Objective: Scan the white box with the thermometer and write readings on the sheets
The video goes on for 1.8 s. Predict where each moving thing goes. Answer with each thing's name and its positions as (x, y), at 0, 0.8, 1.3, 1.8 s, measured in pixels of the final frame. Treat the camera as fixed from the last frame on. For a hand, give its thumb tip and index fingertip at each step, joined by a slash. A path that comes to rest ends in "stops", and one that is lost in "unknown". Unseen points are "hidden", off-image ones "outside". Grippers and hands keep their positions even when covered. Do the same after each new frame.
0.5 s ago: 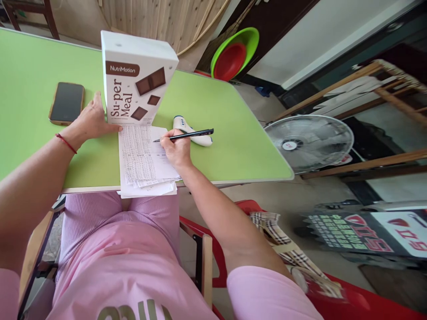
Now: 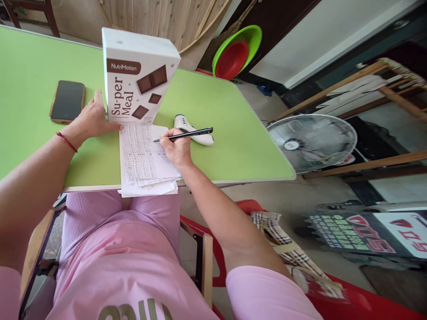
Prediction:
black pen: (185, 135) (184, 135) (184, 135) (187, 146)
right hand: (159, 139)/(163, 141) (158, 138)/(162, 140) (159, 138)/(163, 140) (175, 130)/(167, 126)

